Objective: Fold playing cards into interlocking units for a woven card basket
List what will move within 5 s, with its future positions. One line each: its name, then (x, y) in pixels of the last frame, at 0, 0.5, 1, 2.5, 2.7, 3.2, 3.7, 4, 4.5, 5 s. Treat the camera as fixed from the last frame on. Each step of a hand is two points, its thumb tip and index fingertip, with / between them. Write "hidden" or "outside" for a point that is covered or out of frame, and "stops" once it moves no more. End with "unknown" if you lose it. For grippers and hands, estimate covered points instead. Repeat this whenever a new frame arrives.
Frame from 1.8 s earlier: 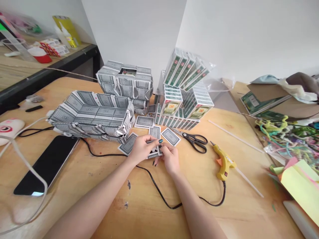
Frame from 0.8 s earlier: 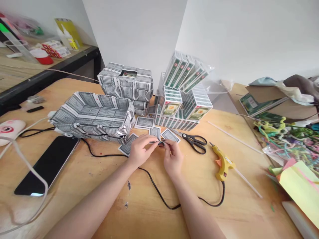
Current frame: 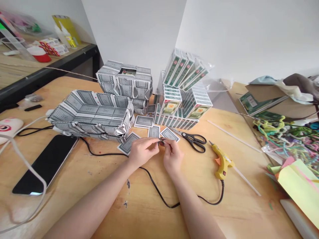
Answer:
right hand: (168, 146)/(163, 143) (168, 143)/(165, 142) (166, 144)/(163, 141) (168, 143)/(164, 140) (166, 143)/(163, 139) (166, 145)/(160, 139) (165, 145)/(161, 138) (163, 145)/(160, 138) stops

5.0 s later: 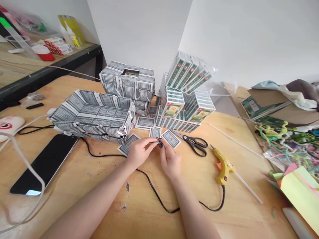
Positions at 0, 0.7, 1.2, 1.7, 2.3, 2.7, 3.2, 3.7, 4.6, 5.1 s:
right hand: (164, 149)/(160, 140) (166, 144)/(164, 140) (166, 144)/(164, 140) (165, 142)/(162, 139) (171, 141)/(170, 144) (168, 142)/(164, 144) (164, 145)/(165, 141) (166, 146)/(164, 143) (166, 148)/(162, 143) (163, 147)/(162, 146)

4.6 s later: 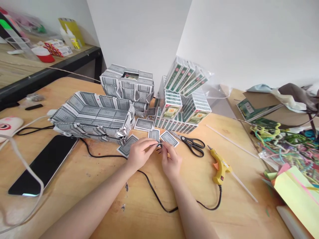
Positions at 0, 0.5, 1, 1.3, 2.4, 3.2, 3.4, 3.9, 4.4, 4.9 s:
left hand: (156, 145)/(159, 144) (154, 148)/(159, 144) (154, 149)/(159, 142) (155, 149)/(159, 145) (152, 151)/(158, 144) (153, 144)/(157, 141) (153, 145)/(160, 141) (154, 144)/(156, 142) (155, 147)/(157, 144) (153, 149)/(158, 145)
right hand: (165, 148)/(161, 144) (161, 147)/(161, 146) (163, 146)/(162, 146) (164, 146)/(162, 147) (164, 146)/(164, 148) (162, 147)/(169, 136) (164, 146)/(162, 143) (165, 146)/(162, 143) (167, 147)/(161, 146) (167, 147)/(161, 146)

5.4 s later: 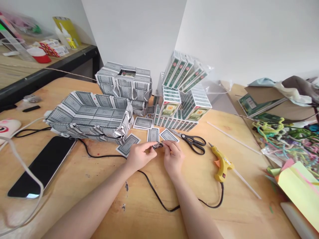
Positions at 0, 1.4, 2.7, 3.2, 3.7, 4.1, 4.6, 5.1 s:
left hand: (152, 150)/(157, 143) (151, 141)/(153, 141) (156, 142)/(157, 139) (152, 140)/(151, 140) (155, 143)/(154, 141) (155, 142)/(153, 142) (153, 139)/(150, 145) (152, 141)/(149, 144)
right hand: (167, 145)/(162, 143) (164, 148)/(160, 142) (162, 144)/(160, 143) (156, 147)/(160, 147) (163, 143)/(166, 142) stops

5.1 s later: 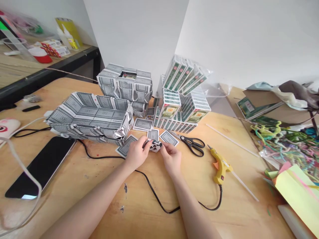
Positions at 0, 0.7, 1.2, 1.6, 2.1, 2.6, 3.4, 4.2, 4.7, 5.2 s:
folded clubs playing card: (154, 146) (160, 145) (162, 144) (157, 143) (152, 142) (154, 144) (155, 145) (155, 146) (156, 146) (154, 149)
left hand: (151, 142)/(149, 146) (156, 148)/(161, 143) (159, 153)/(165, 146) (154, 145)/(157, 139) (148, 139)/(150, 138) (147, 141)/(147, 143) (152, 145)/(152, 145) (151, 144)/(150, 147) (154, 148)/(153, 148) (152, 143)/(151, 148)
right hand: (161, 146)/(158, 144) (164, 145)/(162, 141) (165, 145)/(163, 142) (161, 144)/(159, 140) (157, 147)/(152, 146) (155, 149)/(151, 150) (155, 151)/(157, 156) (157, 148)/(154, 147) (157, 148)/(157, 152) (160, 144)/(153, 153)

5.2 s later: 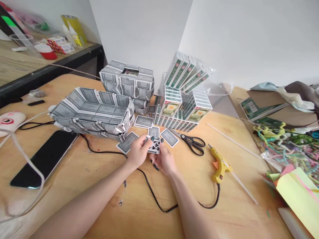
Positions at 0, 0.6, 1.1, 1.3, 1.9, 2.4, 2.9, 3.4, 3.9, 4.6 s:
folded clubs playing card: (154, 146) (151, 147) (148, 146) (148, 146) (156, 143) stops
left hand: (152, 140)/(151, 145) (150, 141)/(152, 143) (154, 141)/(155, 143) (153, 140)/(154, 143) (153, 141)/(155, 140) (153, 142)/(156, 141) (154, 144)/(155, 145) (153, 143)/(154, 144) (154, 143)/(156, 143) (153, 146)/(158, 142)
right hand: (160, 141)/(152, 150) (154, 144)/(151, 149) (148, 148)/(147, 156) (147, 148)/(145, 157) (163, 143)/(160, 142) (161, 144)/(157, 141) (161, 146)/(158, 143) (162, 148)/(158, 143) (163, 146)/(158, 142) (163, 145)/(159, 142)

